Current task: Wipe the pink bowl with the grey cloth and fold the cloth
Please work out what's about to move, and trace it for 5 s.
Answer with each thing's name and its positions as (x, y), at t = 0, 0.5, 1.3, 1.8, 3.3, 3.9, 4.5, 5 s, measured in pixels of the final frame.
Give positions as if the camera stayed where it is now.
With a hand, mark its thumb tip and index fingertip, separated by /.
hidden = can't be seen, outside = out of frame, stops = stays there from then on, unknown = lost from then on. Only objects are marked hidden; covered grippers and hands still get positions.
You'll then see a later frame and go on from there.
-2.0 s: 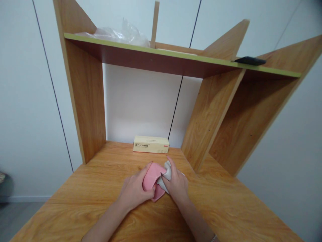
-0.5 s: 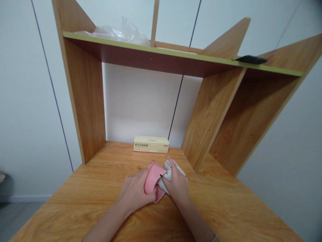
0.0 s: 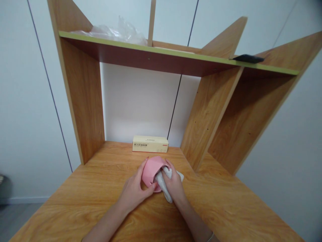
pink bowl: (153, 172) (148, 175) (142, 170) hidden (176, 165) stops
grey cloth: (165, 180) (168, 177) (156, 206) (156, 206) (181, 176) (181, 199) (195, 217) (195, 218)
left hand: (154, 184)/(146, 159) (143, 170)/(140, 165) (135, 165)/(138, 170) (139, 166)/(142, 172) (147, 178)/(148, 176) (146, 172)/(150, 180) (159, 200)/(152, 203) (161, 207)/(156, 206)
right hand: (164, 170)/(166, 160) (170, 168)/(172, 164) (154, 164)/(156, 163) unknown

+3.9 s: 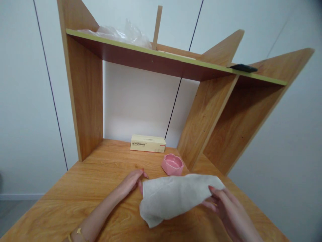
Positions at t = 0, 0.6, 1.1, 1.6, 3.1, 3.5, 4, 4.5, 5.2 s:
grey cloth: (176, 196) (188, 213) (189, 215) (196, 217) (172, 204) (179, 190) stops
left hand: (144, 170)/(147, 178) (156, 197)/(149, 200) (157, 203)/(153, 202) (161, 186)/(162, 181) (156, 202)/(159, 197) (146, 191)/(149, 188) (136, 177)/(142, 172) (146, 181)/(148, 175) (147, 182)/(148, 175)
right hand: (209, 187)/(204, 184) (226, 214)/(228, 218) (214, 204)/(216, 208) (229, 217)/(235, 226) (186, 206)/(197, 220) (193, 190)/(196, 196) (139, 197)/(137, 179) (137, 205)/(134, 185) (139, 203)/(136, 184)

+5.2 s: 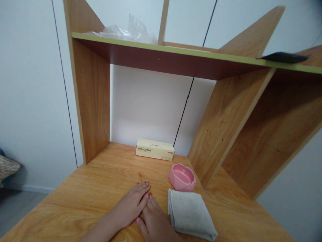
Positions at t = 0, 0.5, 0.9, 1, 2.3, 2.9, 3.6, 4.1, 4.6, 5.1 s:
pink bowl: (182, 177) (182, 177) (182, 177) (182, 177) (178, 176) (172, 173) (125, 169) stops
grey cloth: (191, 213) (191, 213) (191, 213) (191, 213) (191, 213) (191, 213) (191, 213) (189, 207) (124, 192) (115, 201)
left hand: (149, 196)/(152, 188) (149, 196)/(152, 188) (149, 197)/(152, 188) (149, 197)/(152, 189) (151, 196)/(153, 188) (161, 231)/(168, 210) (156, 229)/(170, 222) outside unknown
right hand: (139, 222)/(138, 197) (139, 222)/(139, 196) (140, 223)/(136, 197) (140, 223)/(136, 197) (184, 170)/(187, 168) (183, 173)/(178, 174) (137, 163)/(139, 161) (178, 216)/(173, 202) (105, 207)/(105, 191) (142, 179)/(142, 179)

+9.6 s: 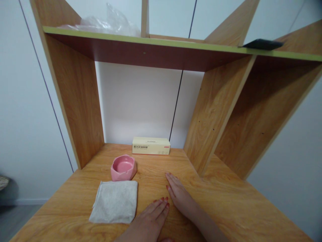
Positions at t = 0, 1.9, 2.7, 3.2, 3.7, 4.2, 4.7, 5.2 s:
pink bowl: (123, 168) (125, 169) (141, 176) (143, 179) (143, 180) (148, 182) (149, 183) (152, 184)
grey cloth: (115, 202) (175, 182) (192, 144) (152, 167) (160, 179) (169, 184) (168, 182) (164, 176)
left hand: outside/(171, 208) (117, 165)/(115, 167) (132, 174)/(131, 169) (136, 173)/(133, 170) (142, 183)/(140, 165) (148, 189)/(145, 167) (150, 193)/(148, 169) (153, 193)/(148, 168)
right hand: (169, 187)/(165, 176) (189, 189)/(182, 182) (192, 135)/(192, 137) (156, 166)/(154, 168) (157, 171)/(159, 178) (154, 184)/(164, 167) (159, 181)/(162, 173) (159, 175)/(161, 165)

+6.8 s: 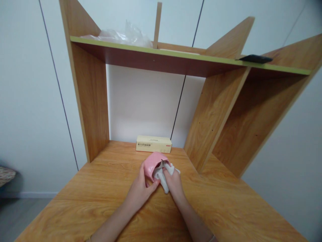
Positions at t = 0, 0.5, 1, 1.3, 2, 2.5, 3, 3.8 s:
pink bowl: (155, 167) (153, 174) (154, 176) (155, 171) (154, 170) (152, 170) (149, 171) (156, 175)
grey cloth: (164, 175) (166, 171) (167, 168) (166, 173) (163, 181) (163, 180) (165, 177) (168, 172)
left hand: (156, 178)/(146, 163) (157, 185)/(148, 166) (153, 183)/(151, 165) (154, 179)/(146, 161) (155, 185)/(147, 172) (156, 183)/(147, 171) (154, 180)/(145, 171) (158, 187)/(153, 171)
right hand: (164, 169)/(161, 169) (164, 170)/(168, 158) (162, 169)/(167, 156) (165, 171)/(166, 162) (163, 174)/(164, 164) (161, 172)/(167, 163) unknown

